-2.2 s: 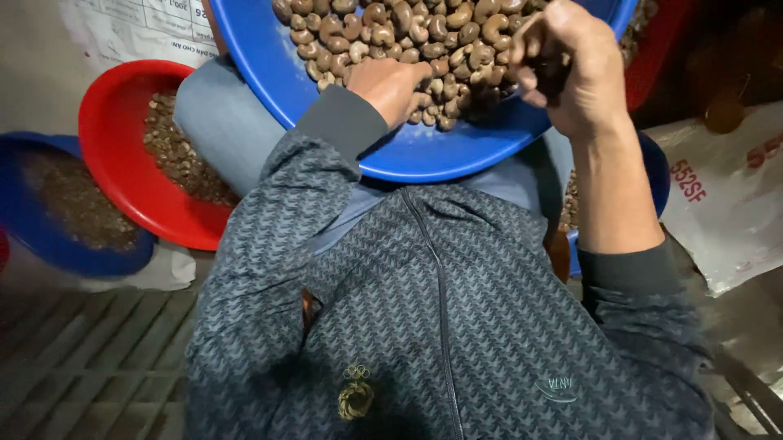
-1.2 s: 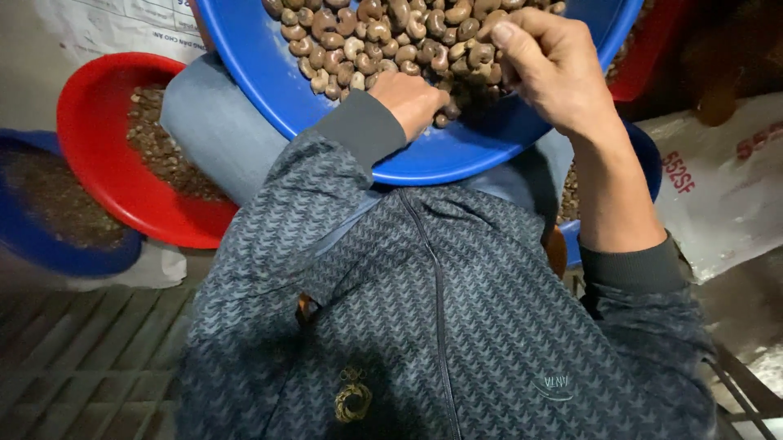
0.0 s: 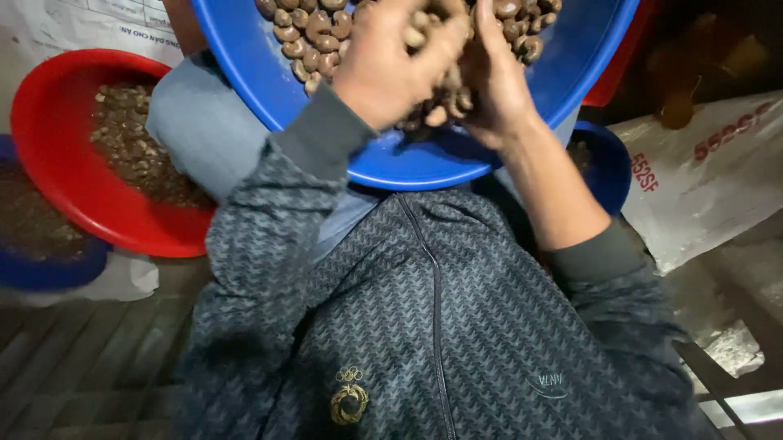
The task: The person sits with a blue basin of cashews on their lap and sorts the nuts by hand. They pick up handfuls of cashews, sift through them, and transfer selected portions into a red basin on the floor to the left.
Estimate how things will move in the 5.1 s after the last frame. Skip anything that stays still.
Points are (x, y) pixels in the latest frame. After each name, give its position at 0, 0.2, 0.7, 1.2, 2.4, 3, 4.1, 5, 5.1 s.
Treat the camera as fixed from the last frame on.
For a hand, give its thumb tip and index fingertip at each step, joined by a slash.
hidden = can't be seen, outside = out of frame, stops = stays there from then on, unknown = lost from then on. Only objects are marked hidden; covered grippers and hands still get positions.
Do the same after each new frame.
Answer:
handful of cashews: (471, 71) (470, 63) (665, 139) (559, 198) hidden hidden hidden hidden hidden
left hand: (458, 29)/(460, 23) (483, 66)/(498, 12) (412, 94)/(468, 60) (408, 97)/(425, 89) (427, 118)/(433, 106) (407, 105)/(416, 96) (407, 72)/(394, 67) (394, 35)/(426, 34) (391, 28)/(431, 18)
right hand: (489, 1)/(416, 6) (492, 14)/(454, 6) (719, 95)/(667, 107) (578, 176)/(560, 181) (582, 154)/(593, 137) (498, 111)/(504, 111) (448, 96)/(449, 56) (484, 76)/(486, 69) (487, 77)/(486, 68)

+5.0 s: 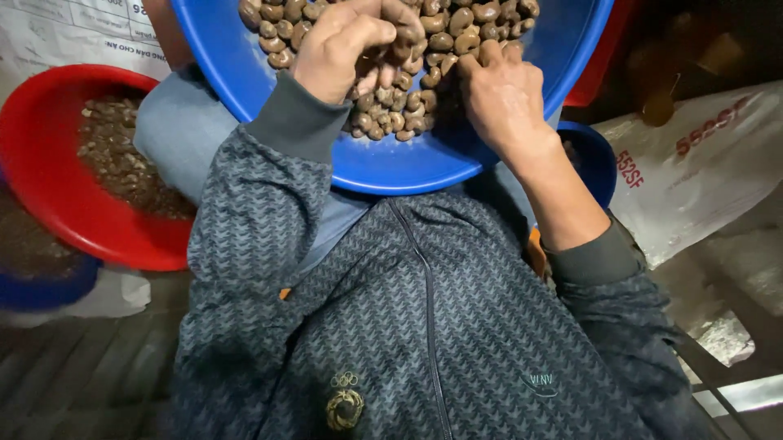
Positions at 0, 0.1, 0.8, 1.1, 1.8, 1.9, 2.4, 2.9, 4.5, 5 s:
large blue basin of cashews: (391, 61) (391, 61) (421, 64) (445, 67) (383, 37) stops
handful of cashews: hidden hidden hidden hidden hidden hidden hidden hidden (478, 62) (448, 40)
small handful of cashews: (387, 49) (392, 47) hidden hidden (350, 15) hidden hidden hidden hidden hidden
left hand: (383, 33)/(415, 32) (380, 26)/(419, 17) (411, 81)/(411, 74) (407, 79)/(415, 69) outside outside outside/(383, 10) (391, 29)/(378, 40) (365, 8)/(365, 1) (359, 22)/(363, 19)

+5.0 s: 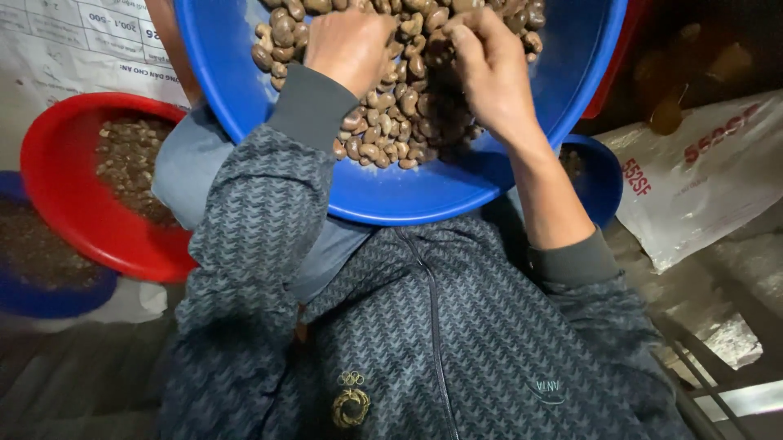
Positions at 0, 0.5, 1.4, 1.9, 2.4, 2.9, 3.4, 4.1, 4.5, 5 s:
handful of cashews: (458, 59) hidden hidden hidden (548, 35) hidden hidden hidden hidden hidden
small handful of cashews: hidden hidden hidden outside outside outside outside (383, 25) hidden hidden
left hand: (371, 42)/(375, 39) (365, 10)/outside (379, 7)/(366, 10) outside outside outside outside (410, 28)/(416, 28) (366, 43)/(359, 39) (379, 65)/(389, 48)
right hand: (459, 32)/(447, 31) (435, 36)/(428, 23) (449, 38)/(445, 46) (411, 48)/(420, 60) outside/(558, 26) (443, 82)/(449, 30) (486, 34)/(491, 16) (446, 92)/(437, 69) (450, 95)/(442, 106) (441, 38)/(455, 25)

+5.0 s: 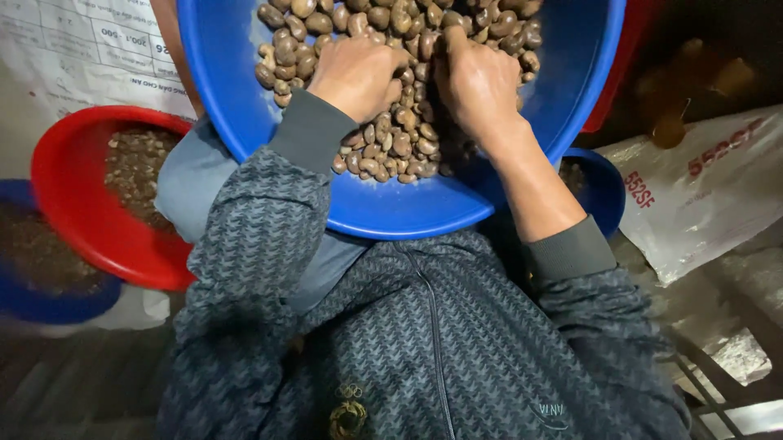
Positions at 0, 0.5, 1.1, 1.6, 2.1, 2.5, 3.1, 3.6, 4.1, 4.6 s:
handful of cashews: hidden (504, 67) (502, 78) (500, 90) (476, 109) (457, 123) (432, 143) (528, 209) (609, 226) (549, 246)
small handful of cashews: hidden hidden (402, 49) (401, 38) (404, 33) (404, 32) (395, 92) hidden hidden hidden
left hand: (384, 81)/(395, 65) (409, 95)/(407, 94) (428, 61)/(424, 54) (413, 9)/(428, 14) (434, 42)/(435, 49) (435, 45)/(423, 37) (412, 58)/(412, 39) (568, 205)/(563, 184) (486, 151)/(494, 116) (389, 178)/(400, 144)
right hand: (446, 56)/(460, 44) (490, 61)/(493, 57) (442, 88)/(452, 64) (523, 40)/(494, 70) (437, 156)/(438, 145) (437, 102)/(433, 95) (444, 117)/(419, 109) (541, 141)/(498, 160) (639, 205)/(613, 207) (565, 233)/(554, 232)

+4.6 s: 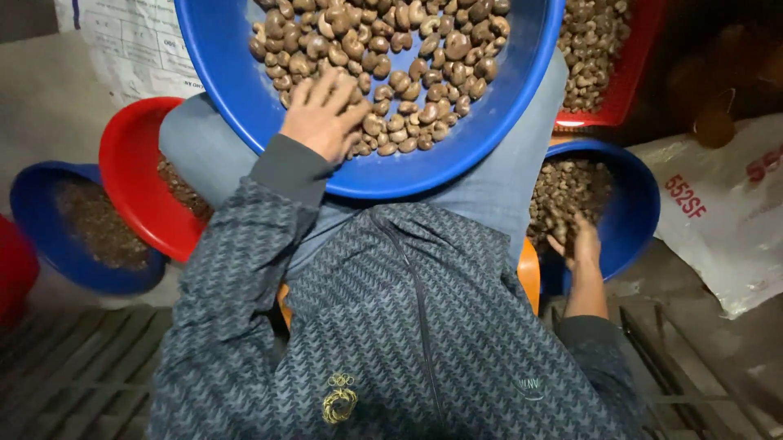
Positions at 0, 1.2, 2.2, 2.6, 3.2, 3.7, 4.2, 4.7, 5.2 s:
left hand: (359, 136)/(366, 99) (380, 118)/(399, 106) (338, 75)/(339, 67) (323, 86)/(338, 72) (345, 104)/(347, 91) (345, 53)/(338, 59) (336, 47)/(328, 52) (291, 7)/outside (320, 49)/(320, 40)
right hand: (580, 214)/(569, 215) (427, 79)/(427, 64) (430, 78)/(434, 55) (396, 138)/(403, 110) (407, 111)/(403, 68) (426, 86)/(422, 49) (410, 56)/(407, 34) (411, 43)/(405, 23) (402, 55)/(407, 23)

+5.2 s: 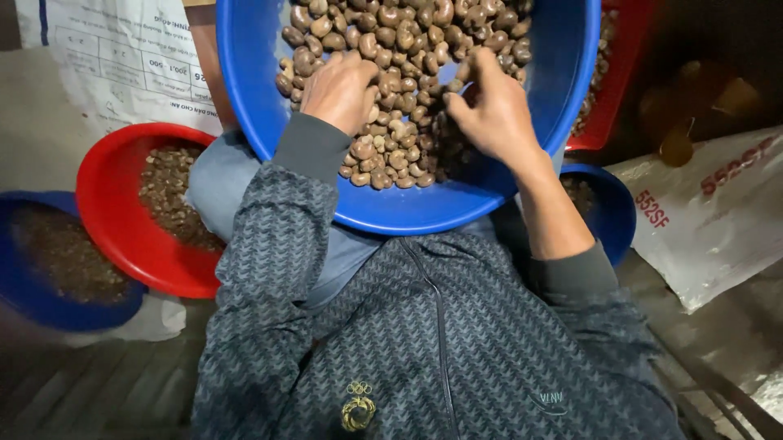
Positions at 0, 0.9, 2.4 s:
left hand: (370, 88)/(371, 80) (333, 131)/(334, 114) (263, 182)/(203, 172)
right hand: (458, 101)/(467, 73) (572, 201)/(568, 207) outside

